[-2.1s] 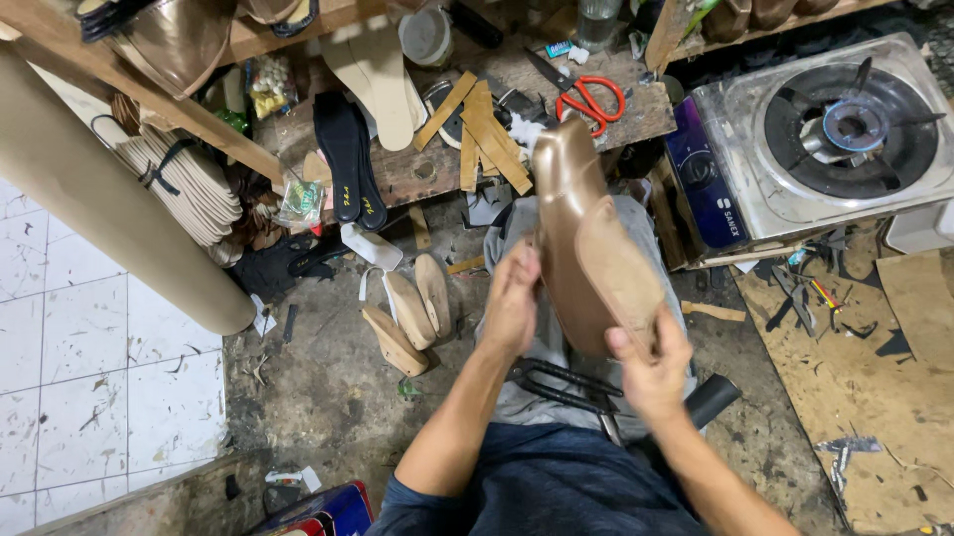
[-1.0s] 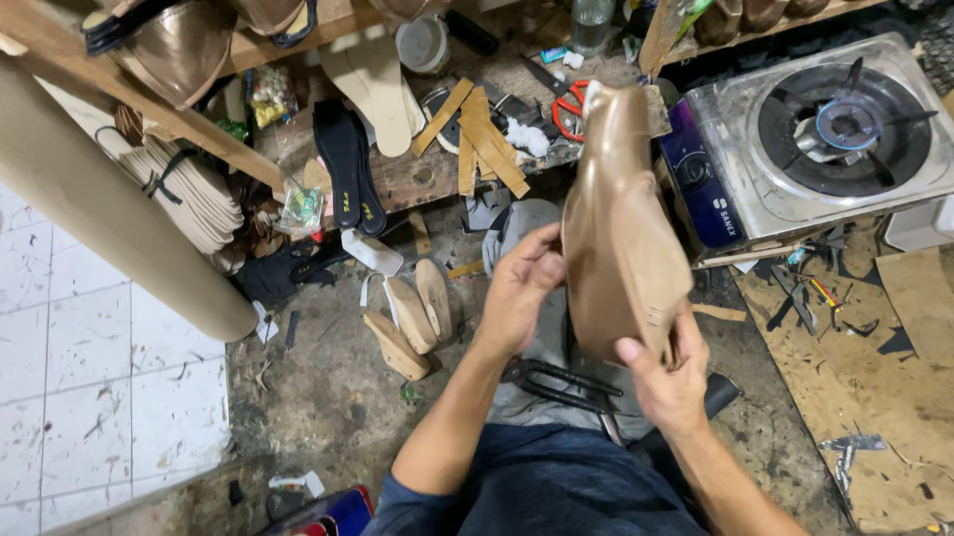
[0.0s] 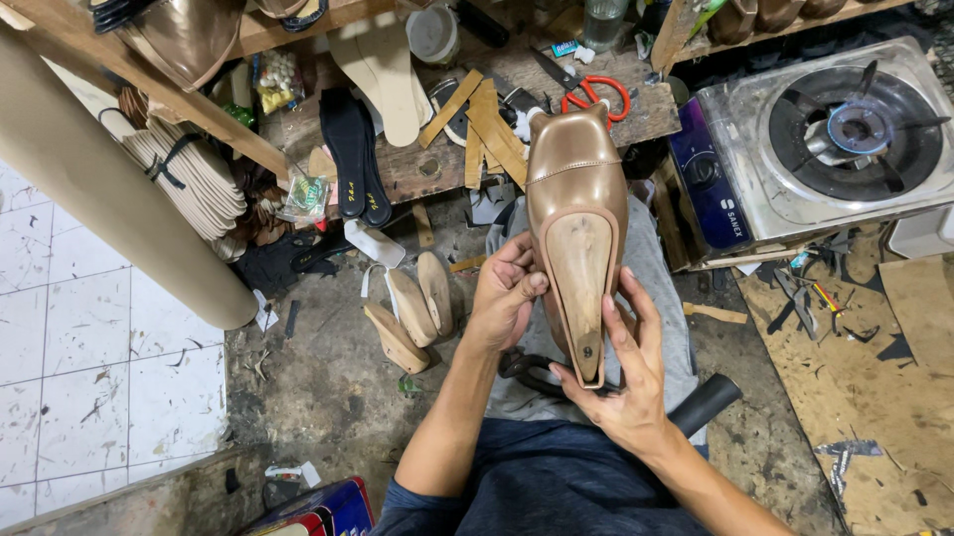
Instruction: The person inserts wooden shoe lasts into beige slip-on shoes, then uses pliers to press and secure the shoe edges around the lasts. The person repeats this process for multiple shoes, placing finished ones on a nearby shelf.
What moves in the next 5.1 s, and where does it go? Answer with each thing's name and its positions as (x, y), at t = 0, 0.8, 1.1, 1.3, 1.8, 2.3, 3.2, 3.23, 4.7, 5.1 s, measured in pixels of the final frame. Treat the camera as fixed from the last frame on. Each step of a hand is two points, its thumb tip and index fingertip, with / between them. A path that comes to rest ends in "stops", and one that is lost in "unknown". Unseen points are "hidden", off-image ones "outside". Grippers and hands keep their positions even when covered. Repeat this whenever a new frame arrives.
bronze-beige slip-on shoe on a wooden last: (577, 238) (544, 183) (546, 185) (579, 201) (562, 235) (630, 229) (622, 241) stops
black metal pincer pliers: (540, 374) (540, 374) (540, 374) (540, 374) (540, 374) (669, 353) (860, 157) (856, 155) (832, 158) (829, 193)
left hand: (546, 277)/(546, 233) (509, 205)/(517, 190) (514, 210)/(523, 192) (529, 225)/(529, 201) (539, 196)/(537, 158) (645, 214)/(648, 159) (646, 222)/(656, 179) (646, 222)/(656, 179) (630, 242)/(646, 179) (636, 235)/(655, 174)
right hand: (555, 370)/(600, 296) (570, 362)/(648, 271) (575, 348)/(634, 270) (607, 313)/(643, 258) (582, 344)/(566, 325) (585, 381)/(574, 360) (671, 214)/(700, 205) (672, 215)/(700, 206) (650, 265)/(632, 268) (661, 260)/(662, 277)

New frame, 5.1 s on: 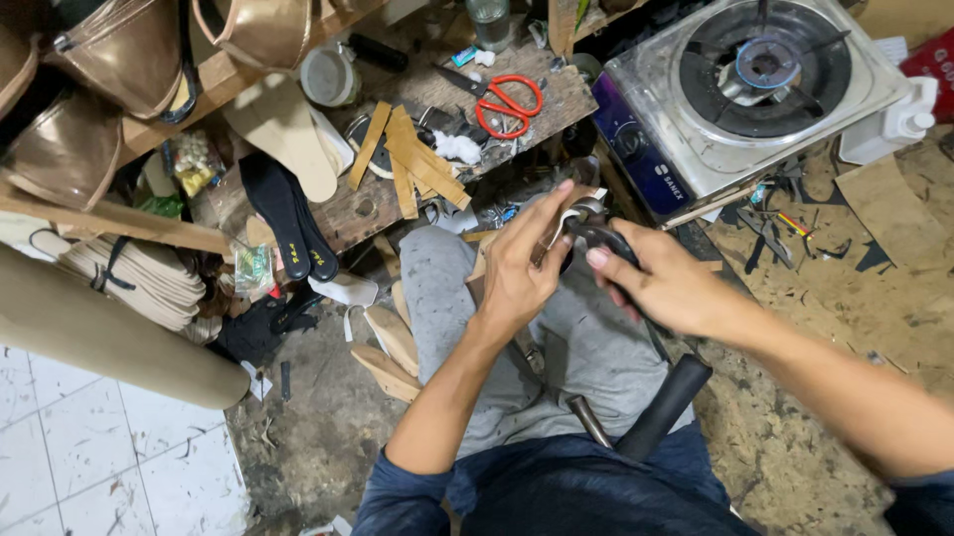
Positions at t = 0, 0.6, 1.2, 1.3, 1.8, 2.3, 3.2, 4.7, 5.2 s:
bronze-beige slip-on shoe on a wooden last: (549, 246) (549, 230) (549, 233) (546, 232) (555, 241) (556, 240) (547, 258) (537, 278) (535, 276)
black metal pincer pliers: (614, 261) (596, 230) (579, 235) (579, 237) (586, 233) (589, 230) (591, 231) (601, 251) (585, 408)
left hand: (564, 238)/(560, 178) (564, 228)/(557, 171) (551, 234)/(555, 173) (545, 237)/(549, 176) (547, 215)/(552, 181) (548, 218)/(553, 181) (552, 210)/(561, 181) (557, 221)/(573, 198) (540, 218)/(555, 177)
right hand: (594, 256)/(602, 270) (587, 244)/(606, 230) (619, 253)/(616, 232) (607, 250)/(610, 228) (618, 255)/(620, 233) (631, 254)/(624, 234) (626, 255)/(625, 234) (591, 266)/(611, 257) (589, 417)/(605, 393)

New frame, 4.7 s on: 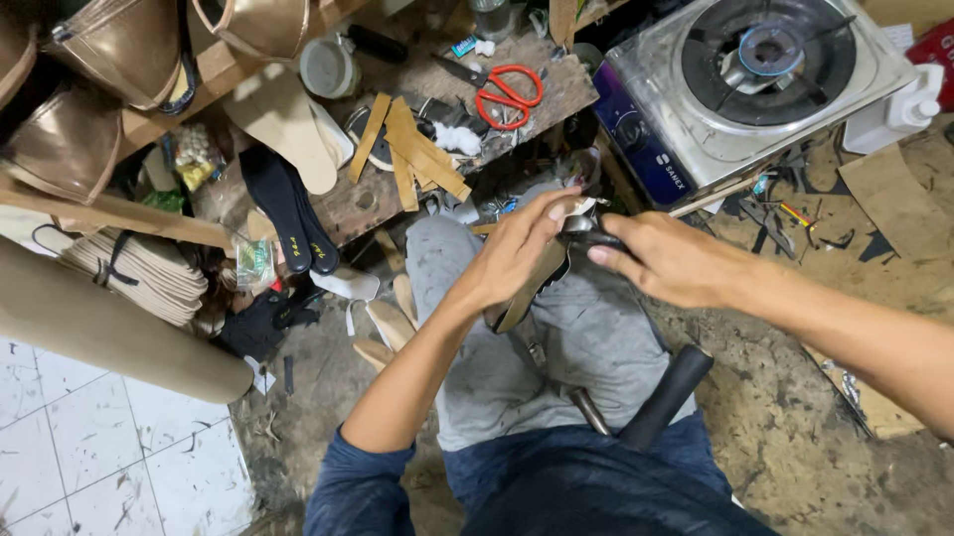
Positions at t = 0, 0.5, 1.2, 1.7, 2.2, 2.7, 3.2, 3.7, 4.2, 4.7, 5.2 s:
bronze-beige slip-on shoe on a wooden last: (540, 268) (537, 267) (529, 288) (536, 286) (538, 300) (540, 293) (540, 304) stops
black metal pincer pliers: (604, 240) (588, 399) (591, 434) stops
cobbler's hammer with black handle: (660, 405) (660, 405) (747, 392) (568, 279) (546, 257) (590, 277) (539, 266) (544, 310) (582, 306) (637, 359) (538, 252)
left hand: (559, 210)/(575, 187) (542, 207)/(556, 166) (514, 231)/(531, 212) (540, 240)/(539, 213) (534, 244)/(527, 202) (543, 246)/(536, 212) (537, 246)/(534, 206) (468, 212)/(543, 204) (469, 211)/(541, 203) (542, 249)/(543, 213) (541, 252)/(536, 210)
right hand: (593, 255)/(614, 246) (592, 407)/(608, 383) (770, 413)/(733, 376) (563, 290)/(564, 263) (567, 281)/(569, 264) (564, 267)/(569, 246) (560, 280)/(577, 255) (570, 308)/(586, 288) (564, 303)/(579, 278) (653, 332)/(611, 289) (558, 264)/(574, 240)

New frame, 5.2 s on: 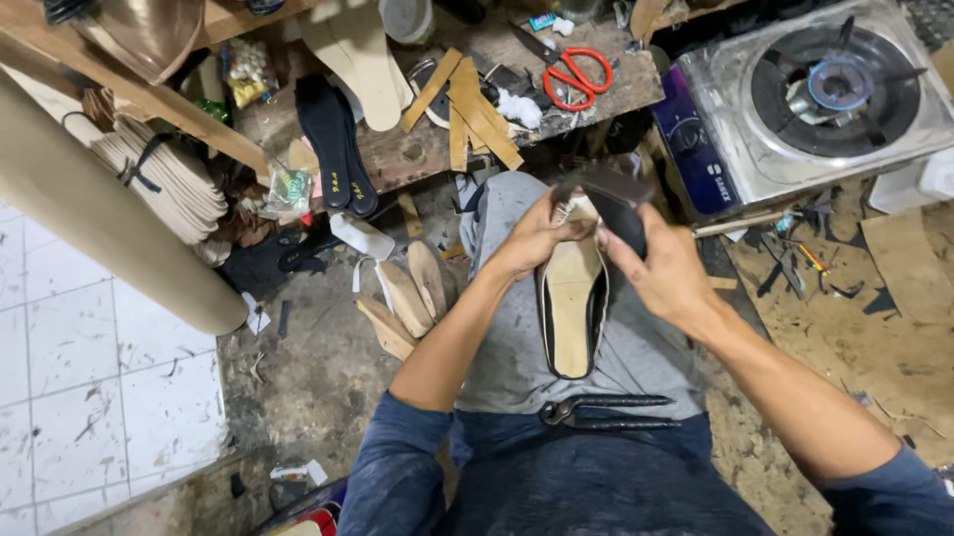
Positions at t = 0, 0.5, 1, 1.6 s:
bronze-beige slip-on shoe on a wooden last: (572, 287) (574, 288) (591, 220) (572, 178)
cobbler's hammer with black handle: (614, 211) (620, 218) (858, 212) (744, 220)
left hand: (582, 233)/(585, 192) (584, 227)/(588, 189) (614, 237)/(608, 189) (626, 187)/(618, 128)
right hand: (608, 241)/(626, 222) (616, 232)/(629, 214) (785, 261)/(779, 242) (714, 257)/(720, 246)

